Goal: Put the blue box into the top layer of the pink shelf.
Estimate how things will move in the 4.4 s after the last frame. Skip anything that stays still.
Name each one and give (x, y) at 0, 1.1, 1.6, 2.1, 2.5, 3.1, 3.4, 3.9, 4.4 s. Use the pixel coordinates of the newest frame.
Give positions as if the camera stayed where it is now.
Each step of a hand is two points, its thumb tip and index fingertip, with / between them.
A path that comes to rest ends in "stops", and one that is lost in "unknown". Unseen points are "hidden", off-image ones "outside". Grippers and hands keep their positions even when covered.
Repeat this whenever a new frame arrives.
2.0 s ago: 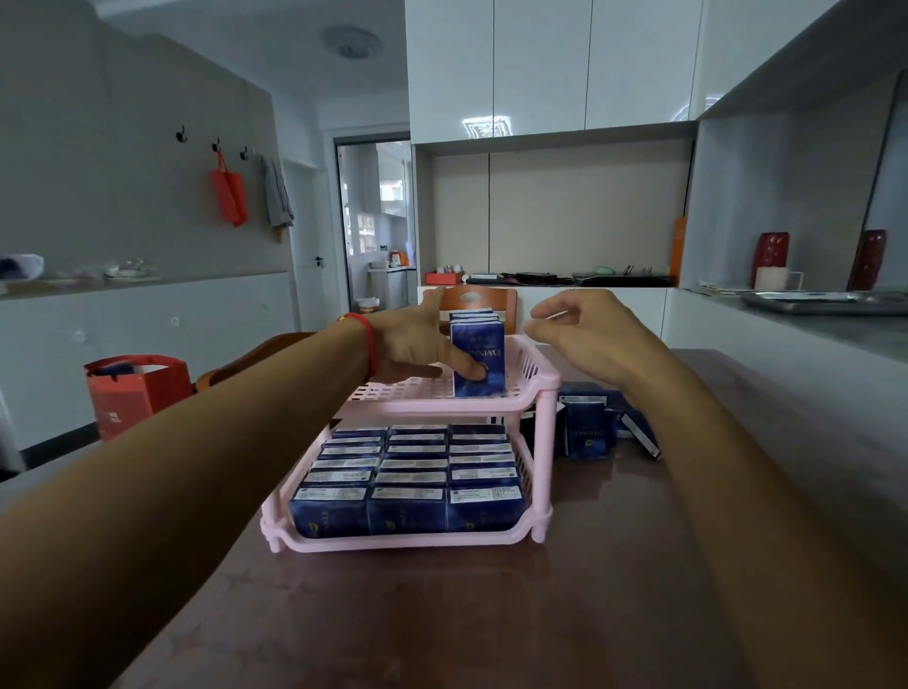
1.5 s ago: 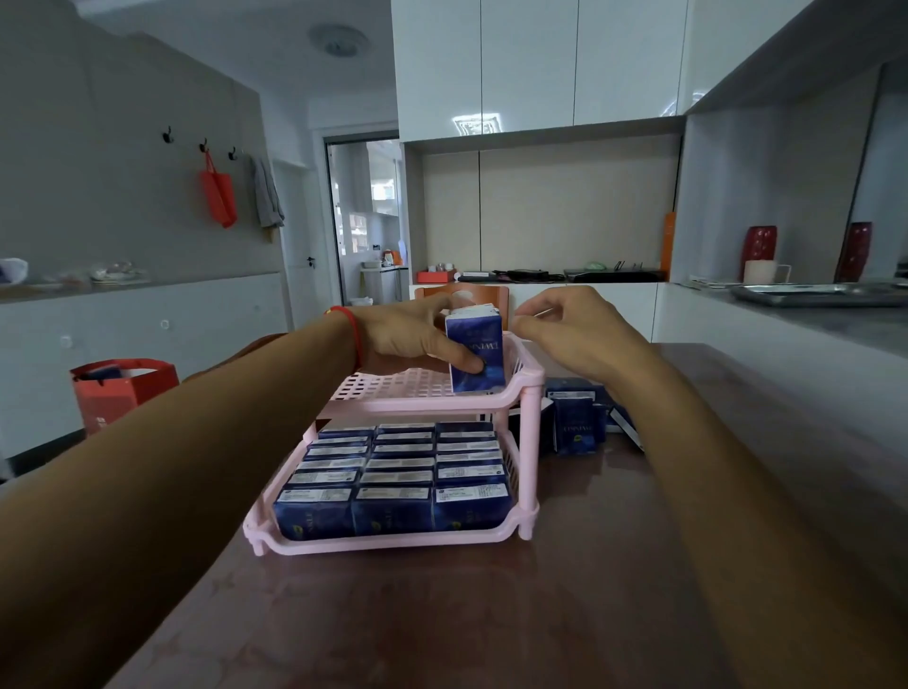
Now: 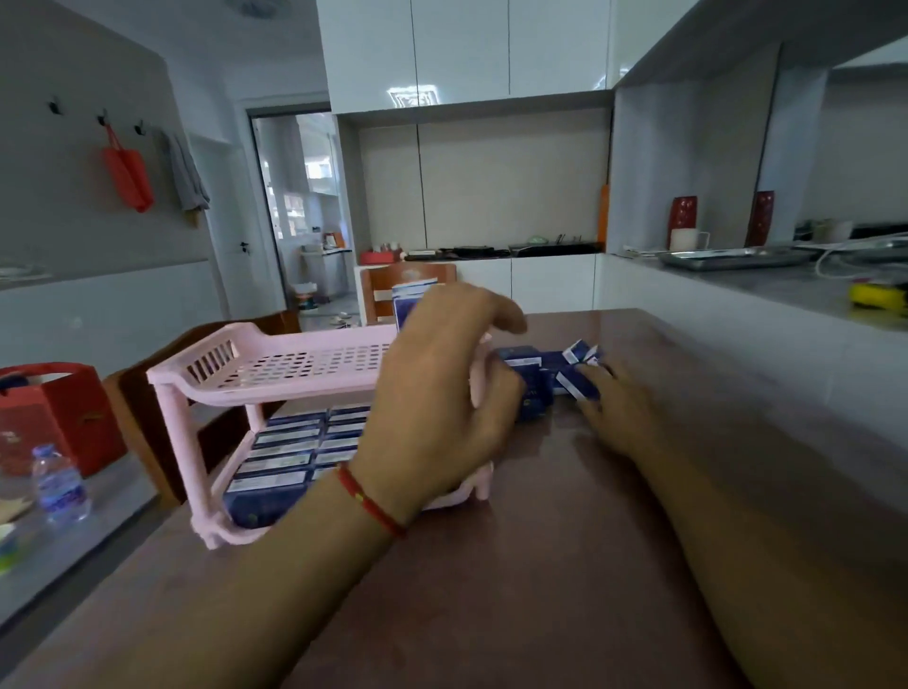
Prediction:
blue Twinkle box: (576, 384) (590, 494) (585, 493) (584, 486) (552, 472) (437, 340) (402, 304) (424, 323) (421, 321)
blue Twinkle box: hidden (603, 371) (606, 376) (617, 402) (594, 488) (455, 363) (412, 319) (430, 332) (422, 330)
left hand: (498, 353)/(513, 330) (571, 460)/(566, 450) (579, 486)/(566, 451) (583, 475)/(559, 445) (548, 464)/(557, 440) (451, 386)/(425, 307) (402, 326)/(392, 260) (423, 340)/(413, 274) (422, 315)/(442, 282)
right hand: (580, 399)/(580, 368) (593, 395)/(620, 353) (596, 393)/(628, 343) (618, 384)/(609, 378) (603, 479)/(579, 426) (612, 429)/(564, 436) (582, 455)/(546, 463) (573, 468)/(540, 473) (572, 470)/(540, 480)

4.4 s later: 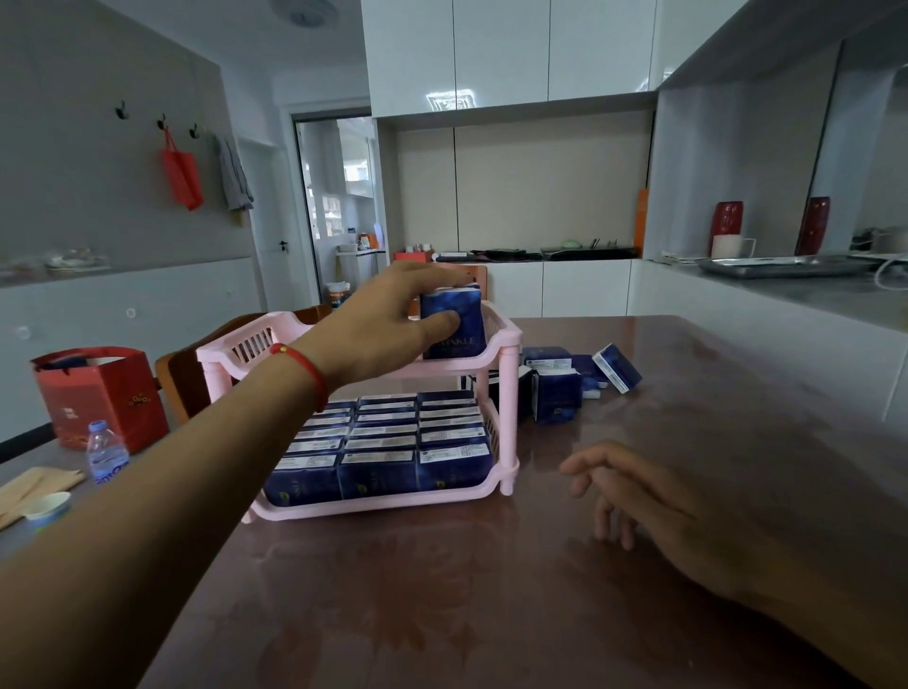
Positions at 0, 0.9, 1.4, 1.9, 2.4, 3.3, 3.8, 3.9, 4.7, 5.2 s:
blue Twinkle box: (454, 322) (450, 321) (379, 279) (402, 310) stops
left hand: (454, 308)/(475, 276) (442, 291)/(471, 263) (365, 245)/(396, 224) (406, 291)/(409, 287) (408, 293)/(408, 279) (410, 293)/(409, 285) (404, 301)/(400, 281) (402, 299)/(400, 285) (408, 314)/(409, 282) (383, 308)/(399, 291)

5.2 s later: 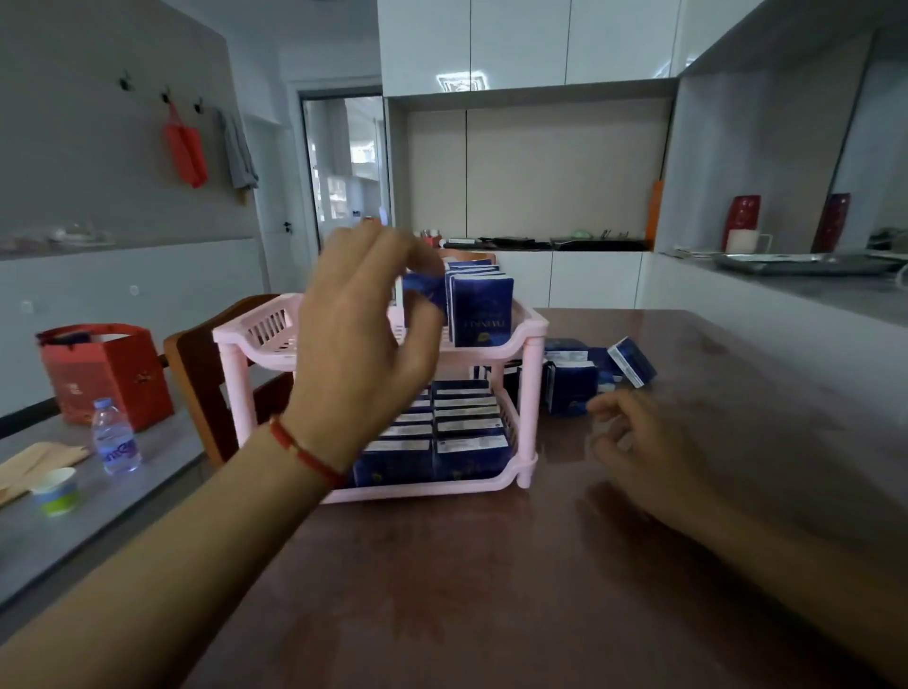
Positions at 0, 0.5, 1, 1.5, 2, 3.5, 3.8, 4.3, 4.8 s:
blue Twinkle box: (570, 388) (580, 389) (576, 476) (581, 492) (573, 500) (416, 297) stops
blue Twinkle box: hidden hidden hidden (570, 393) (631, 407) (417, 309) stops
left hand: (411, 293)/(427, 276) (535, 524)/(575, 512) (582, 502)/(572, 463) (577, 516)/(582, 481) (561, 487)/(577, 467) (413, 273)/(421, 253) (413, 289)/(424, 266) (425, 313)/(442, 254) (428, 318)/(434, 258)
right hand: (595, 438)/(586, 410) (578, 396)/(586, 373) (561, 419)/(556, 426) (576, 412)/(586, 372) (641, 396)/(635, 396) (503, 261)/(502, 248) (485, 264)/(481, 255) (482, 291)/(473, 243) (488, 292)/(477, 251)

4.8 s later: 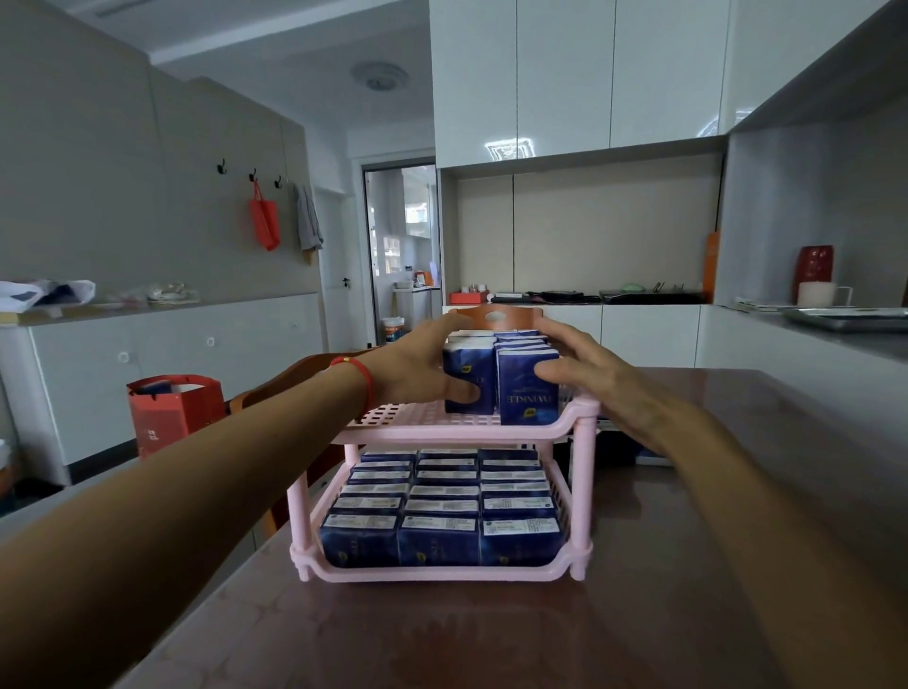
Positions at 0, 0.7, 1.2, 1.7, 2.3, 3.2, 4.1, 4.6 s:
blue Twinkle box: hidden hidden hidden hidden (694, 543) (686, 565) (518, 439) (445, 360)
blue Twinkle box: (697, 433) (697, 433) (697, 433) (697, 433) (697, 433) (745, 439) (544, 482) (457, 370)
left hand: (475, 389)/(482, 329) (478, 391)/(487, 330) (478, 392)/(485, 326) (456, 346)/(473, 308) (733, 619)/(724, 485) (684, 568)/(686, 506) (523, 469)/(525, 393) (445, 351)/(447, 313)
right hand: (536, 369)/(525, 324) (536, 374)/(526, 322) (532, 373)/(520, 326) (597, 427)/(584, 395) (697, 518)/(684, 505) (710, 455)/(756, 446) (553, 497)/(531, 471) (531, 381)/(530, 334)

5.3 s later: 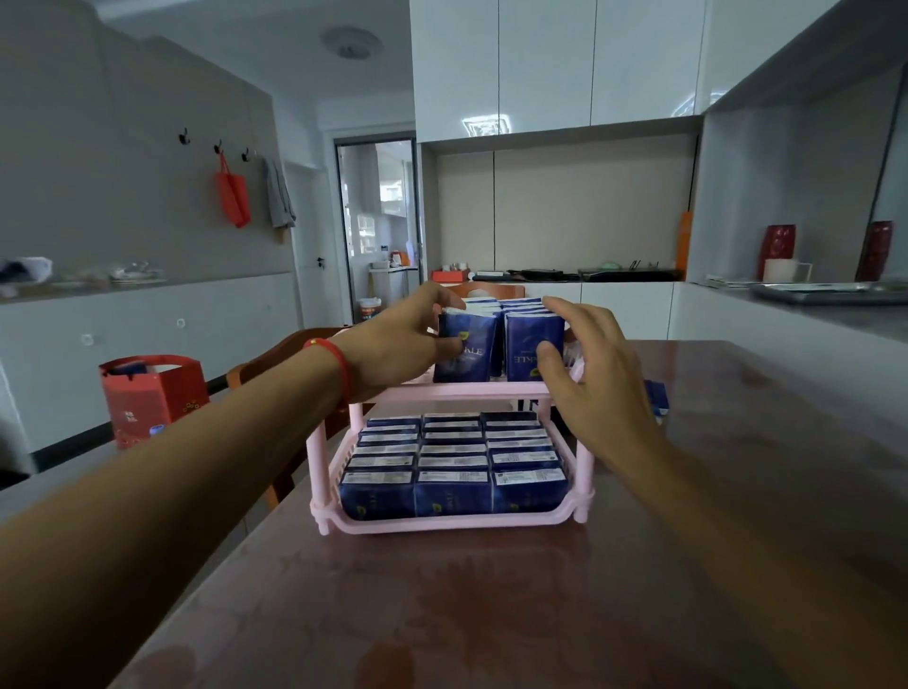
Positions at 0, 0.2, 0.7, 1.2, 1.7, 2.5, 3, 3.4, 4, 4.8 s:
blue Twinkle box: (465, 338) (464, 338) (477, 340) (479, 310) hidden hidden hidden hidden hidden hidden
blue Twinkle box: hidden hidden hidden hidden hidden (626, 377) (666, 516) (661, 533) (638, 526) (614, 514)
blue Twinkle box: hidden hidden hidden hidden hidden hidden (607, 403) (607, 403) (618, 438) (660, 501)
left hand: (454, 344)/(464, 315) (457, 353)/(465, 305) (472, 357)/(463, 309) (450, 338)/(464, 310) (464, 287)/(470, 287) (624, 560)/(665, 531) (648, 518)/(649, 487) (646, 519)/(650, 503) (629, 516)/(630, 498) (608, 506)/(608, 454)
right hand: (548, 340)/(551, 295) (547, 341)/(550, 296) (545, 342)/(552, 291) (584, 328)/(573, 297) (629, 355)/(613, 343) (632, 388)/(636, 374) (667, 427)/(648, 473) (601, 425)/(606, 387) (604, 438)/(611, 413) (672, 458)/(649, 484)

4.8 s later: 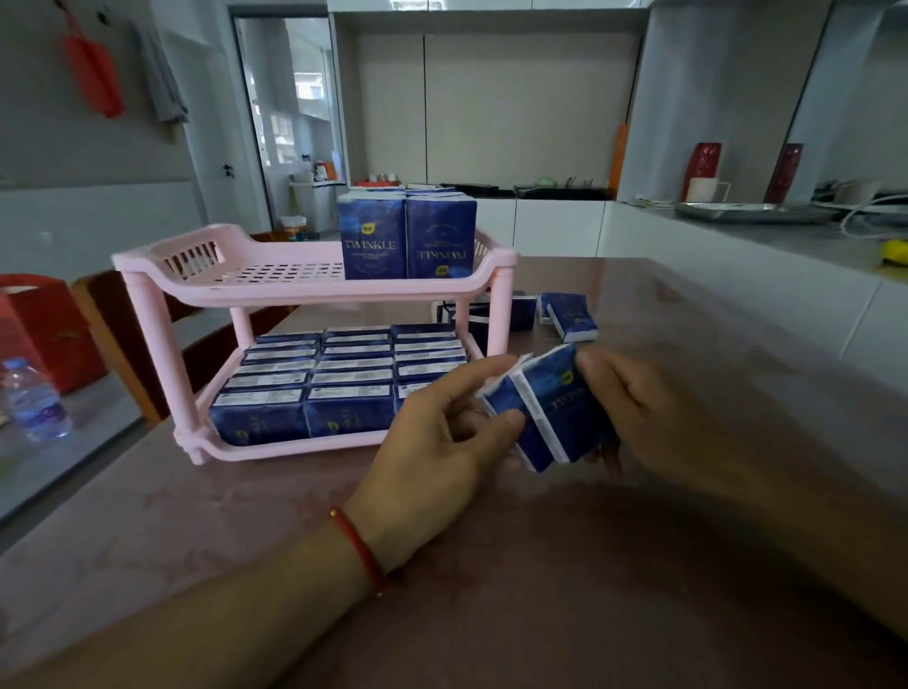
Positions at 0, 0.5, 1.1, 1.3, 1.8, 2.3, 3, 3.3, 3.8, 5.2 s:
blue Twinkle box: (522, 420) (474, 392) (276, 186) (302, 207) (313, 222) (325, 223) (321, 221) (324, 209) (330, 185) (330, 185)
blue Twinkle box: (565, 402) (493, 401) (267, 188) (295, 208) (300, 223) (313, 225) (309, 223) (315, 224) (325, 225) (325, 225)
blue Twinkle box: (572, 318) (572, 318) (572, 318) (572, 318) (572, 318) (572, 318) (572, 318) (572, 318) (580, 310) (585, 394)
left hand: (515, 413)/(518, 359) (482, 387)/(481, 320) (276, 194)/(280, 152) (298, 212)/(303, 177) (303, 223)/(321, 199) (322, 229)/(338, 191) (301, 208)/(313, 150) (328, 99)/(363, 83) (584, 434)/(615, 401) (586, 407)/(586, 366)
right hand: (583, 360)/(560, 389) (553, 352)/(527, 361) (353, 217)/(360, 146) (365, 223)/(369, 168) (370, 226)/(372, 179) (367, 225)/(371, 178) (374, 171)/(387, 151) (566, 160)/(554, 174) (562, 350)/(571, 337) (513, 339)/(507, 316)

